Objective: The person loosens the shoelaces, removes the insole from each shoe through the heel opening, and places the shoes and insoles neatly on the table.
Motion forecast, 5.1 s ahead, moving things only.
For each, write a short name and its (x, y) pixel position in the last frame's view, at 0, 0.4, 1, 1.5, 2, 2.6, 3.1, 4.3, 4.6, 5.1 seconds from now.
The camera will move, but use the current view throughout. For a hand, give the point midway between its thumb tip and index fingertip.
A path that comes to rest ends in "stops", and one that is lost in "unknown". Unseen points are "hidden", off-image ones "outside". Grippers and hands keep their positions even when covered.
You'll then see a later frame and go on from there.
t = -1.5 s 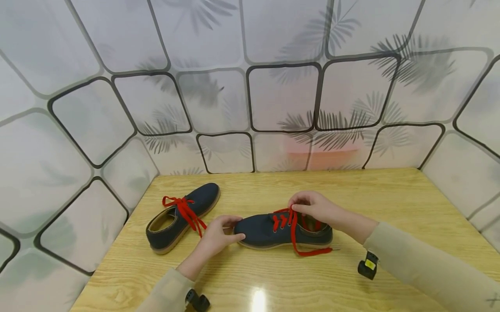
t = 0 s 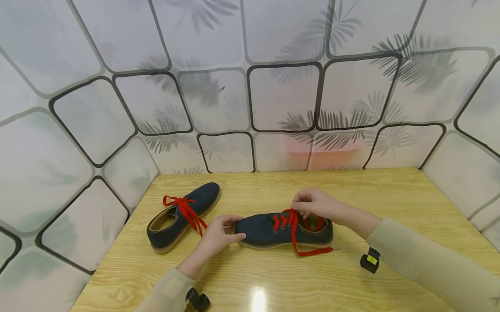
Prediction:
right hand: (292, 208) (291, 212) (294, 202) (291, 210) (293, 209) (296, 203) (293, 211) (298, 204) (294, 209) (297, 199)

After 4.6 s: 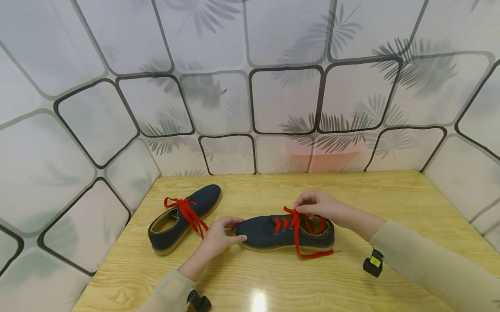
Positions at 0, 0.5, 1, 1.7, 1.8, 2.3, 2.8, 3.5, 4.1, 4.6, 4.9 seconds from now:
right hand: (295, 211) (298, 201) (301, 200) (294, 212) (295, 209) (302, 195) (299, 197) (294, 209) (308, 193) (297, 206) (291, 215)

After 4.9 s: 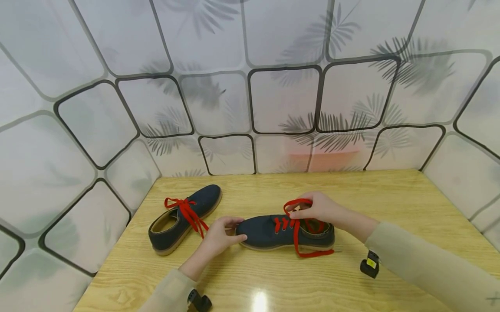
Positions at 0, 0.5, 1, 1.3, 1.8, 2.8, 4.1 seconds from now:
right hand: (291, 214) (293, 207) (307, 193) (310, 194) (301, 193) (303, 197) (304, 200)

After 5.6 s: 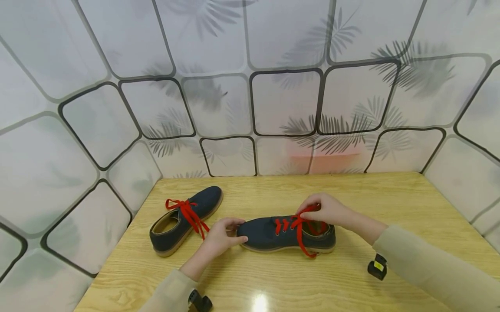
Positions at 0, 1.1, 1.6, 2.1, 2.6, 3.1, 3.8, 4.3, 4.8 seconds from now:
red shoelace: (302, 221) (306, 215) (309, 213) (311, 212) (314, 210) (317, 213) (314, 215) (310, 215) (315, 211)
right hand: (298, 215) (311, 194) (320, 191) (328, 189) (340, 185) (342, 188) (326, 210) (321, 215) (326, 204)

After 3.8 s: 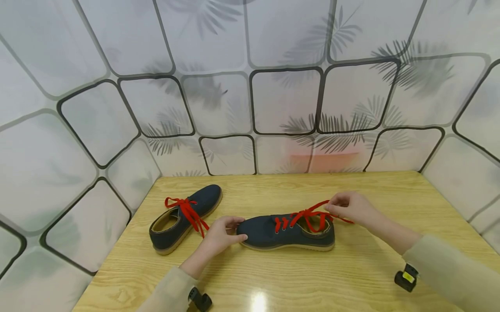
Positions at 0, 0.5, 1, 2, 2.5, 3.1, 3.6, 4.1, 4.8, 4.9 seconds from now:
right hand: (325, 209) (320, 213) (325, 202) (308, 218) (307, 227) (308, 227) (310, 234) (311, 233) (312, 230) (312, 229)

